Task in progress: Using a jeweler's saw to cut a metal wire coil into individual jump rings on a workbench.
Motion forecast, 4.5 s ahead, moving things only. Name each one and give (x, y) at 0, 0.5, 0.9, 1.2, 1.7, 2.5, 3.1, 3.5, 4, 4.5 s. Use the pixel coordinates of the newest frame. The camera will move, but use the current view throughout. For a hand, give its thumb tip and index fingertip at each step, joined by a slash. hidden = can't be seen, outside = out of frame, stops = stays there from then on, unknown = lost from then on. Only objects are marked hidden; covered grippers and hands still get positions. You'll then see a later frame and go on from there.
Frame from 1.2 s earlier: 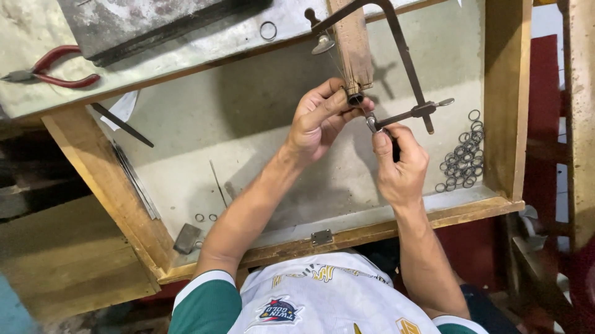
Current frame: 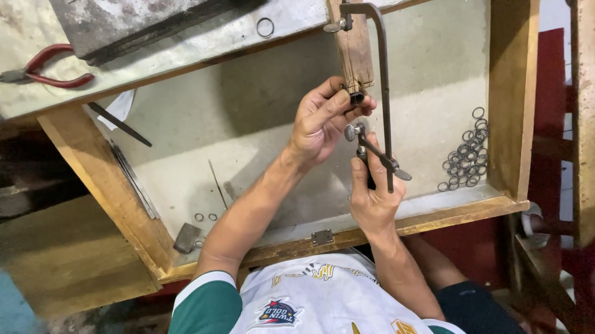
jeweler's saw: (385, 100) (373, 105) (366, 105) (364, 105) (364, 93) (370, 122) (368, 91) (367, 89) (367, 93) (369, 133)
right hand: (358, 157)/(369, 138) (363, 164)/(367, 142) (360, 165)/(355, 156) (360, 163)/(356, 151) (361, 157)/(358, 142) (364, 173)/(363, 155) (362, 156)/(361, 137) (361, 157)/(356, 143) (362, 158)/(354, 150) (362, 175)/(357, 165)

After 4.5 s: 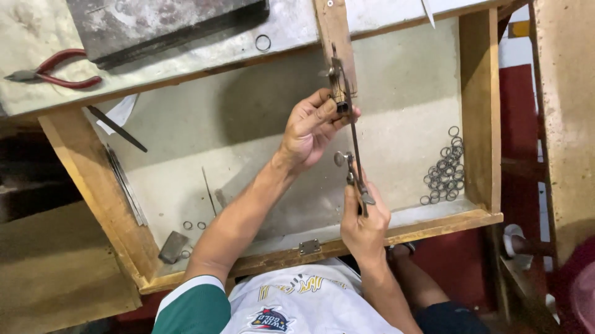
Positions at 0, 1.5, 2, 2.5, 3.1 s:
jeweler's saw: (354, 136) (368, 164) (416, 162) (500, 152) (502, 185)
small metal wire coil: (342, 108) (348, 152) (336, 155) (350, 185) (351, 189)
left hand: (333, 96)/(340, 95) (334, 147)/(346, 150) (330, 158)/(331, 159) (345, 194)/(343, 184) (341, 196)/(345, 187)
right hand: (347, 175)/(343, 166) (344, 209)/(350, 190) (353, 214)/(357, 190) (355, 178)/(365, 175) (360, 185)/(374, 188)

